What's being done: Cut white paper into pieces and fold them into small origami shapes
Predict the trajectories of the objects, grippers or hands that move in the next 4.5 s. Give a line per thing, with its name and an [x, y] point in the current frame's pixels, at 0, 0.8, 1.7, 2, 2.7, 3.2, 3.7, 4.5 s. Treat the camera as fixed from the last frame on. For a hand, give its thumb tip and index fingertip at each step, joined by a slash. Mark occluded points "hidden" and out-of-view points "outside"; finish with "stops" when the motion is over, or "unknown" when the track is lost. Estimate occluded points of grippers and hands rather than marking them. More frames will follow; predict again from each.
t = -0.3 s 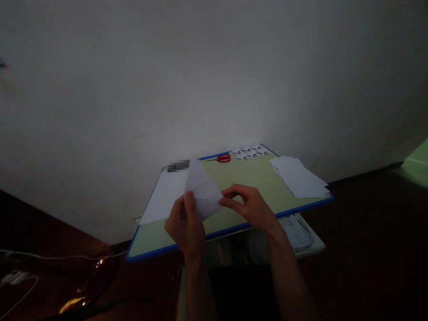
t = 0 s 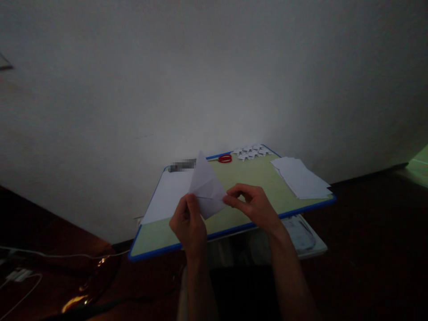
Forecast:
folded white paper: [207, 187] [218, 190] [229, 178] [225, 176] [235, 187] [226, 184] [220, 184] [219, 184]
left hand: [192, 194]/[201, 200] [203, 191]/[206, 193] [232, 196]/[233, 200] [233, 194]/[235, 201] [243, 208]/[241, 225] [233, 203]/[232, 215] [235, 200]/[237, 211] [226, 199]/[218, 199]
right hand: [222, 199]/[226, 200] [225, 194]/[226, 193] [240, 177]/[242, 177] [231, 183]/[236, 184] [255, 172]/[254, 178] [277, 167]/[277, 172] [232, 180]/[241, 164] [217, 199]/[224, 171]

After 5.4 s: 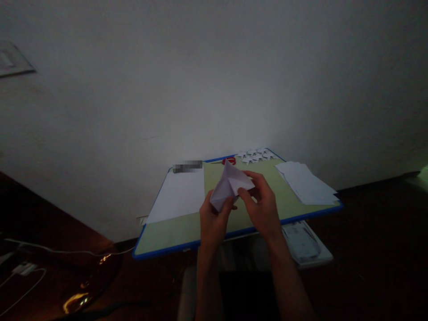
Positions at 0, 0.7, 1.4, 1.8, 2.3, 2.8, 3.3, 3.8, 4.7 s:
folded white paper: [229, 185] [221, 197] [221, 197] [219, 198] [221, 199] [222, 199] [222, 200] [224, 201] [229, 208]
left hand: [234, 196]/[227, 193] [223, 193]/[220, 191] [222, 192]/[216, 191] [224, 196]/[213, 183] [226, 198]/[215, 184] [228, 199]/[218, 186] [227, 197]/[217, 184] [227, 202]/[218, 184] [221, 199]/[222, 195]
right hand: [238, 188]/[240, 175] [229, 192]/[227, 189] [227, 199]/[225, 188] [230, 194]/[224, 187] [233, 196]/[221, 185] [233, 199]/[222, 183] [231, 198]/[221, 182] [233, 196]/[222, 183] [233, 196]/[223, 190]

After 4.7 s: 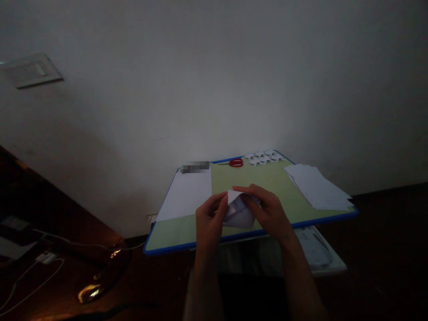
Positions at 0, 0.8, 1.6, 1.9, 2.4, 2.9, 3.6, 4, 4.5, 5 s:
folded white paper: [237, 209] [238, 211] [245, 231] [248, 227] [250, 240] [245, 237] [248, 213] [245, 211] stops
left hand: [230, 199]/[230, 196] [224, 197]/[225, 200] [240, 211]/[240, 216] [241, 210]/[241, 214] [243, 221]/[245, 226] [240, 219]/[241, 224] [240, 210]/[241, 198] [239, 210]/[241, 197] [239, 206]/[237, 194] [239, 206]/[238, 201]
right hand: [242, 197]/[232, 190] [250, 202]/[237, 189] [244, 216]/[239, 211] [243, 210]/[243, 212] [245, 219]/[247, 222] [242, 218]/[243, 222] [251, 193]/[247, 198] [251, 205]/[246, 192] [253, 201]/[245, 192] [243, 202]/[241, 199]

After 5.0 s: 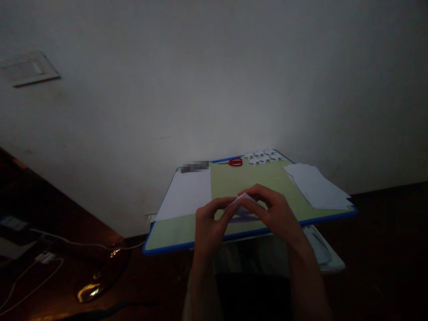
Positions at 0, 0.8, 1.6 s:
left hand: [238, 205]/[237, 200] [234, 208]/[229, 206] [235, 207]/[234, 202]
right hand: [241, 201]/[240, 198] [248, 203]/[247, 201] [248, 201]/[249, 200]

